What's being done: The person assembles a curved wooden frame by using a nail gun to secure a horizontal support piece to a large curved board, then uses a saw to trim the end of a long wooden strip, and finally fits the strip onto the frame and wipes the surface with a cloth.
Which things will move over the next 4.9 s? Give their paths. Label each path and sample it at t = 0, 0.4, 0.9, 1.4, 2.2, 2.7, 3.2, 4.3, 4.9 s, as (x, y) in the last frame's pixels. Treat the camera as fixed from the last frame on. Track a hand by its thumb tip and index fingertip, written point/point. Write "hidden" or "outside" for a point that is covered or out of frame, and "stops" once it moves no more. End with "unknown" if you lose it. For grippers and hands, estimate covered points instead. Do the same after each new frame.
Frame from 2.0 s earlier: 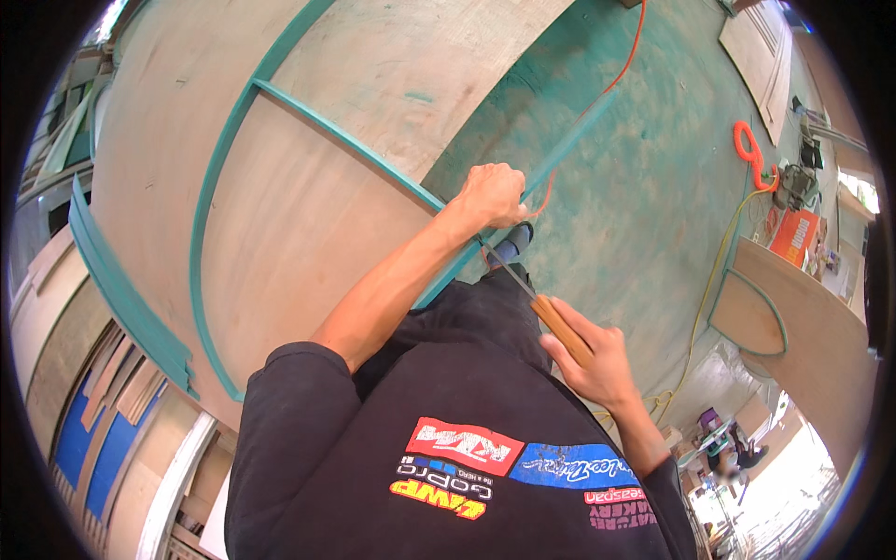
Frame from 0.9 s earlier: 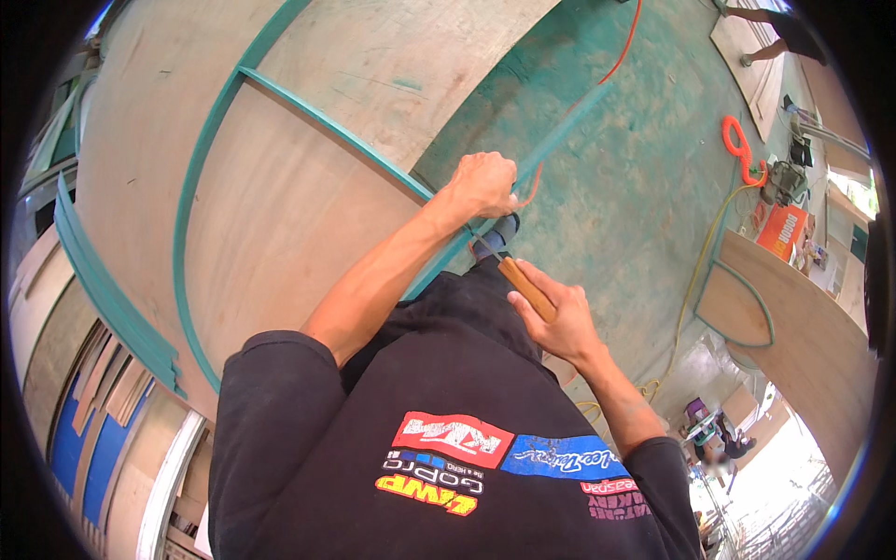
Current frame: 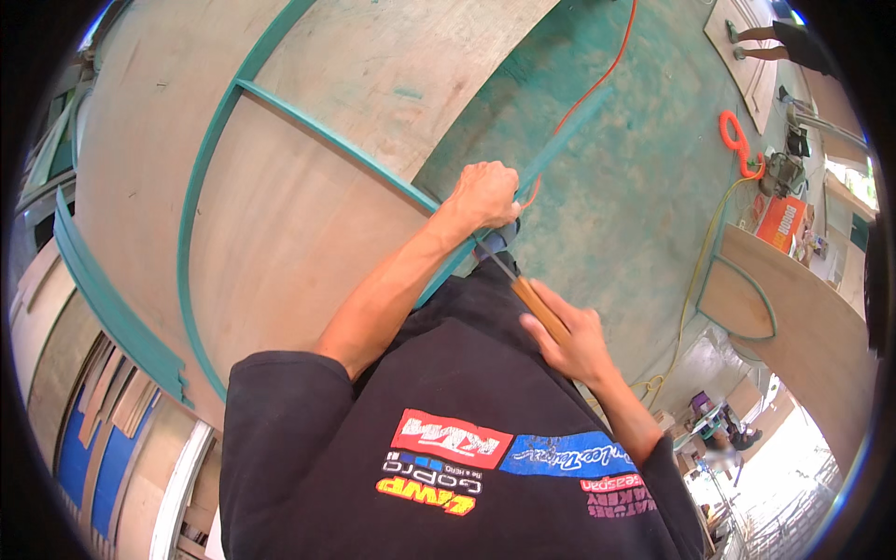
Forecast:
hand saw with wooden handle: (519, 284) (516, 281) (544, 309) (541, 309) (575, 251) (688, 254) (758, 298) (763, 86) hidden
short teal wooden strip: (549, 154) (547, 157) (543, 152) (544, 154) (521, 142) (603, 195) (705, 335) (809, 157) (513, 15)
left hand: (510, 204)/(496, 198) (509, 206)/(495, 199) (508, 204)/(494, 198) (508, 202)/(494, 197) (507, 177)/(484, 179) (580, 187)/(570, 202) (648, 256)/(619, 290) (810, 148)/(783, 148) outside
right hand: (528, 320)/(533, 281) (526, 317)/(529, 278) (557, 346)/(561, 307) (551, 347)/(557, 305) (579, 275)/(584, 251) (602, 285)/(629, 253) (684, 306)/(690, 297) (786, 156)/(779, 178) outside

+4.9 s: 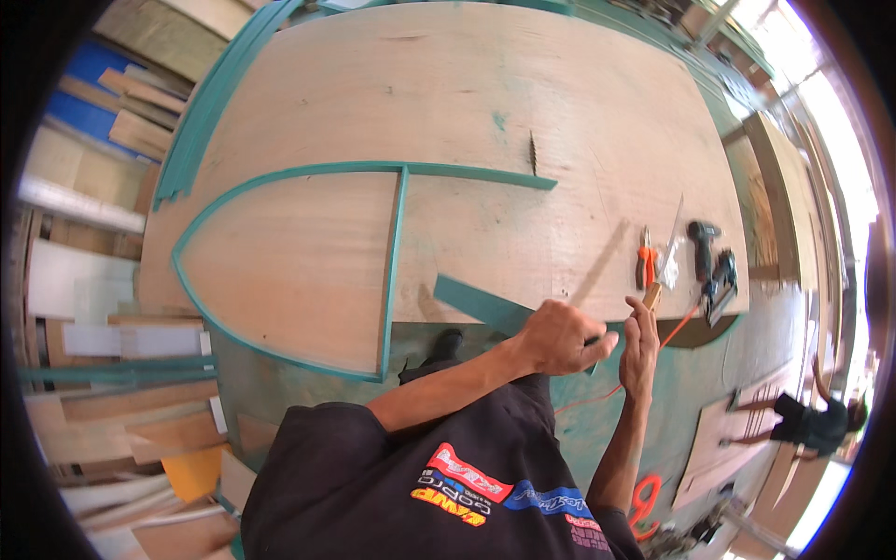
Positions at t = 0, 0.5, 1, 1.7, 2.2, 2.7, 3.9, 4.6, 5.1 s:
hand saw with wooden handle: (661, 274) (653, 203) (648, 194) (644, 201) (644, 201) (644, 201) (644, 201) (644, 201) (653, 201)
curved plywood frame with teal edging: (305, 262) (305, 262) (305, 262) (306, 261) (298, 313) (320, 344) (327, 314) (365, 319) (366, 299)
short teal wooden strip: (501, 312) (623, 247) (615, 252) stops
left hand: (610, 342)/(583, 344) (613, 340)/(614, 324) (534, 308)/(526, 305) (335, 347)/(341, 352) (296, 409)/(307, 413) (303, 440)/(312, 449) (310, 363)/(310, 304) (414, 320)/(341, 299) (462, 259)/(373, 268)
right hand: (635, 317)/(631, 303) (629, 243)/(628, 235) (626, 223)/(626, 219) (546, 194)/(551, 188) (544, 328)/(552, 320) (561, 393)/(567, 387) (519, 380)/(548, 364) (589, 314)/(599, 311) (634, 239)/(648, 221)

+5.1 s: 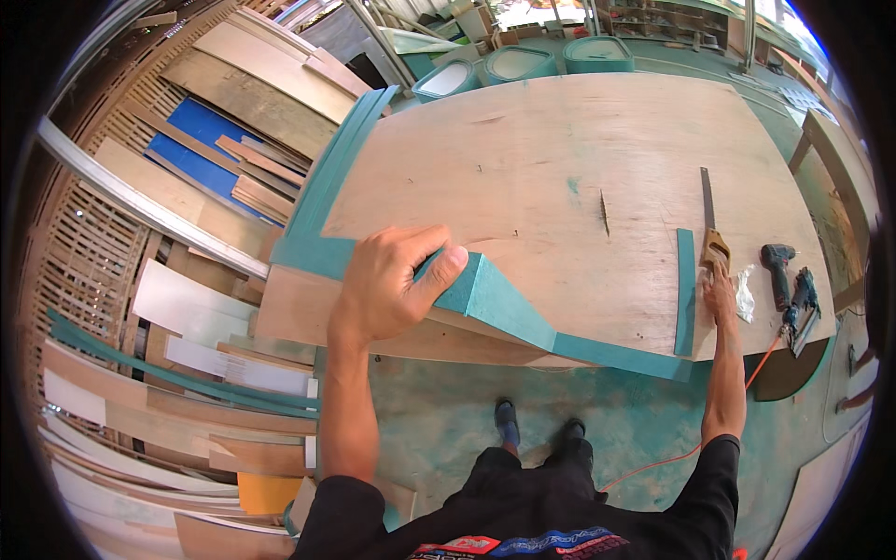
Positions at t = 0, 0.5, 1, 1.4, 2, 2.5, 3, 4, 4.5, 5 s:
hand saw with wooden handle: (711, 232) (706, 230) (704, 232) (635, 393) (612, 448) (639, 434) (648, 375) (551, 259) (544, 250) (565, 262)
curved plywood frame with teal edging: (441, 319) (434, 335) (443, 316) (430, 319) (389, 261) (406, 238) (410, 230) (422, 193) (423, 187) (443, 182)
left hand: (468, 250)/(427, 268) (461, 263)/(410, 288) (474, 248)/(424, 272) (473, 216)/(435, 239) (328, 121)/(339, 151) (383, 91)/(371, 110) (396, 87)/(381, 102) (405, 92)/(399, 104) (395, 78)/(396, 93) (419, 84)/(408, 96)
right hand: (705, 278)/(716, 257) (697, 266)/(710, 252) (701, 273)/(709, 258) (634, 438)/(638, 438) (598, 483)/(604, 485) (623, 474)/(627, 480) (644, 427)/(649, 429) (562, 301)/(576, 309) (557, 289)/(568, 297) (577, 305)/(586, 312)

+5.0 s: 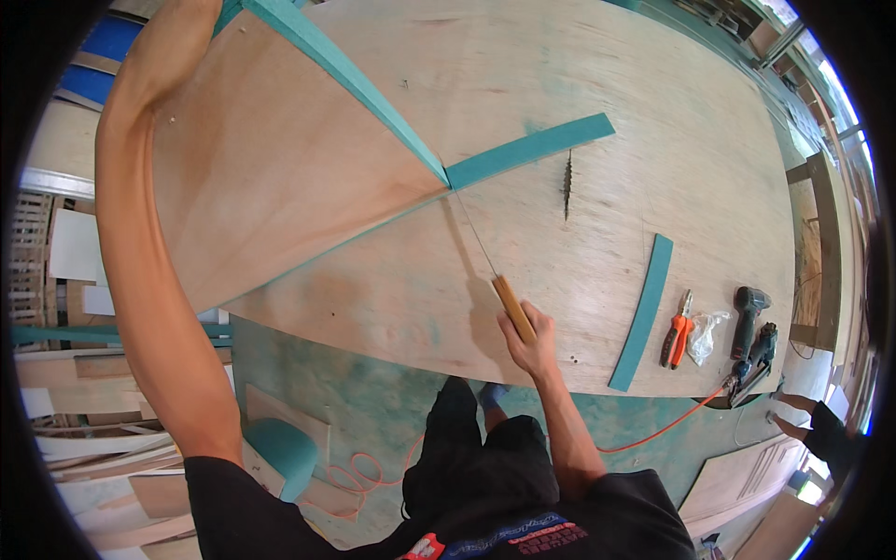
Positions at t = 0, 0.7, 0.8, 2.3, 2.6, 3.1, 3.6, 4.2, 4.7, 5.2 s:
hand saw with wooden handle: (496, 274) (484, 280) (485, 284) (484, 286) (472, 236) (578, 378) (489, 399) (647, 401) (624, 365) (495, 379)
curved plywood frame with teal edging: (287, 154) (265, 168) (264, 168) (266, 175) (269, 171) (259, 223) (282, 274) (276, 292) (278, 243) (278, 245)
short teal wooden strip: (644, 314) (644, 314) (644, 314) (644, 314) (644, 314) (644, 314) (644, 314) (644, 314) (606, 322) (465, 327)
left hand: outside outside outside outside outside (165, 46)/outside outside/(319, 6) (222, 56)/(213, 89) (257, 29)/(270, 36) (270, 33)/(298, 23)
right hand: (502, 311)/(512, 320) (489, 309)/(493, 308) (491, 314)/(496, 312) (488, 314)/(494, 315) (478, 284)/(485, 286) (564, 432)/(562, 444) (471, 441)/(476, 442) (591, 407)/(614, 407) (566, 371)/(589, 372) (436, 390)/(466, 386)

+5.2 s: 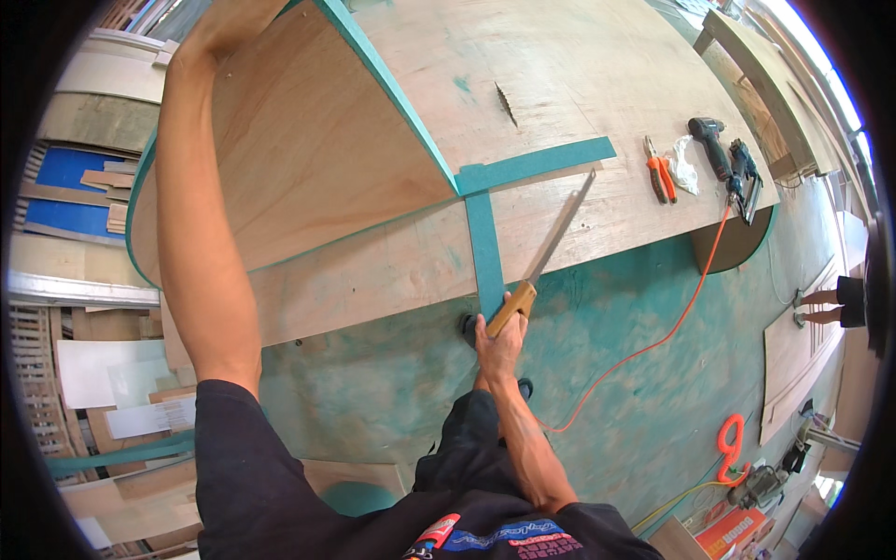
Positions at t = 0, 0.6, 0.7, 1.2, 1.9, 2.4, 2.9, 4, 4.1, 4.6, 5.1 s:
hand saw with wooden handle: (532, 279) (522, 266) (527, 273) (488, 292) (486, 306) (489, 288) (488, 304) (487, 302) (482, 303) (480, 308) (478, 290)
curved plywood frame with teal edging: (308, 140) (306, 152) (313, 149) (314, 147) (313, 145) (333, 143) (334, 142) (312, 139) (308, 144) (315, 144) (337, 138)
right hand: (484, 317)/(509, 297) (482, 306)/(504, 296) (501, 314)/(516, 310) (481, 334)/(496, 346) (484, 341)/(492, 353) (482, 330)/(491, 340) (483, 334)/(488, 340) (476, 334)/(482, 342) (477, 335)/(483, 346) (475, 339)/(481, 352) (469, 335)/(478, 349)

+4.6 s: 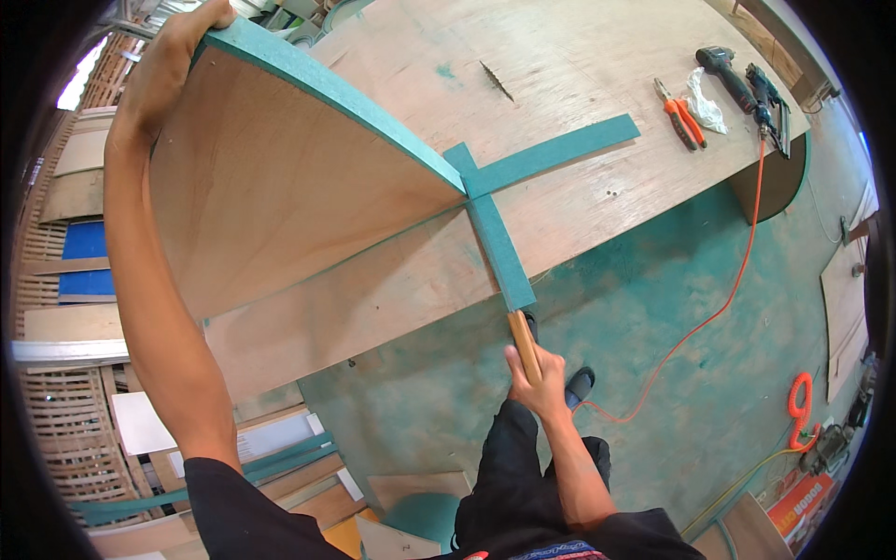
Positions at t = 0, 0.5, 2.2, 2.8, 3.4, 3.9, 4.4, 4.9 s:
hand saw with wooden handle: (511, 308) (507, 288) (506, 299) (511, 322) (554, 239) (603, 244) (724, 184) (523, 278)
curved plywood frame with teal edging: (280, 175) (290, 163) (281, 187) (278, 176) (281, 170) (294, 162) stops
short teal wooden strip: (491, 231) (491, 231) (491, 231) (491, 231) (493, 230) (526, 231) (649, 157) (645, 164)
left hand: (212, 11)/(213, 35) (223, 3)/(220, 27) outside/(239, 23) (224, 6)/(219, 31) (216, 15)/(219, 31) outside/(222, 26) outside outside
right hand: (510, 344)/(518, 356) (503, 340)/(516, 353) (503, 343)/(514, 350) (505, 366)/(516, 379) (501, 306)/(533, 285) (560, 304)/(584, 279) (680, 221)/(702, 216) (521, 328)/(543, 342)

